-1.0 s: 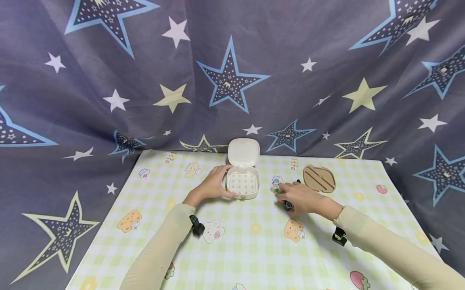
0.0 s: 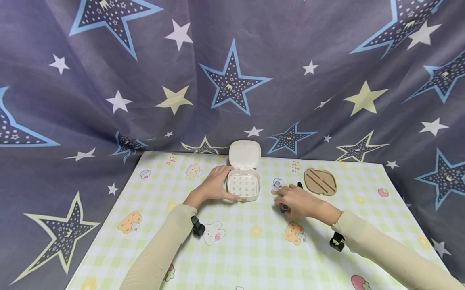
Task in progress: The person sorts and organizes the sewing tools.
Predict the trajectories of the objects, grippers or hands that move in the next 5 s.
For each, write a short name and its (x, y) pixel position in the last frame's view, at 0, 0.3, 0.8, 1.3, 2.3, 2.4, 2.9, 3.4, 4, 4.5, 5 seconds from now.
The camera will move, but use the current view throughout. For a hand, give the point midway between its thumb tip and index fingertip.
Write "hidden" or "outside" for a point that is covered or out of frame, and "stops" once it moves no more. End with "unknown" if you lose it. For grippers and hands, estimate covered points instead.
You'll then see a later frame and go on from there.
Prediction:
dark gray thread spool: hidden hidden (277, 194) (259, 179) (238, 173) (238, 175) (236, 177) (234, 181) stops
right hand: (278, 208) (277, 208) (268, 195) (252, 178) (231, 174) (231, 174) (230, 177) (228, 178) (227, 179) stops

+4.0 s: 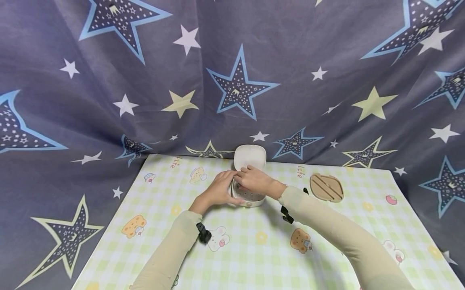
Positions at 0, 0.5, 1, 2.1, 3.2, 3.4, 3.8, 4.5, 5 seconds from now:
right hand: (232, 183) (230, 184) (230, 185) (238, 177) (284, 198) (292, 207) (297, 210) stops

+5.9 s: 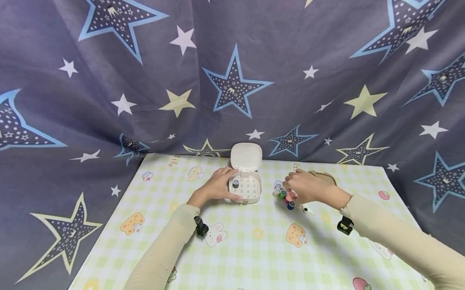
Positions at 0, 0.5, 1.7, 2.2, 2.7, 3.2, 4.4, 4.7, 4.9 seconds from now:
light pink thread spool: (291, 195) (277, 185) (251, 179) (245, 181) (243, 183) stops
right hand: (288, 195) (272, 186) (247, 177) (242, 179) (240, 181) stops

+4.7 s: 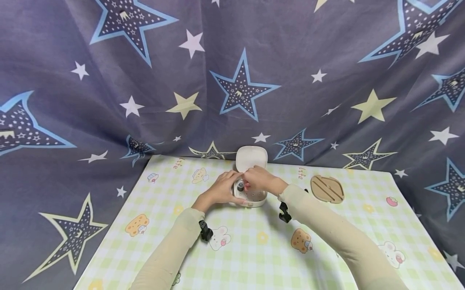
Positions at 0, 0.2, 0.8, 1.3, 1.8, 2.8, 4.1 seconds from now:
right hand: (244, 186) (243, 186) (243, 185) (243, 185) (244, 176) (272, 184) (291, 208)

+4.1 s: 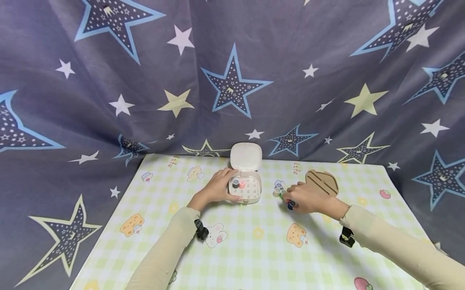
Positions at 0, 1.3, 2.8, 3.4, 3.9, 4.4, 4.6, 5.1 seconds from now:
blue thread spool: (291, 205) (291, 206) (283, 196) (276, 190) (269, 184) (262, 180) (259, 180) (255, 181)
right hand: (285, 204) (286, 204) (280, 195) (273, 190) (267, 183) (259, 179) (256, 178) (252, 179)

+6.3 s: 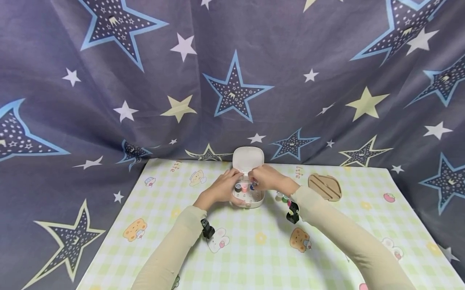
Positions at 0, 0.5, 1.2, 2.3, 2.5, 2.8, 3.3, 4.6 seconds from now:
right hand: (249, 184) (249, 185) (248, 186) (246, 187) (246, 187) (246, 187) (246, 187) (254, 176)

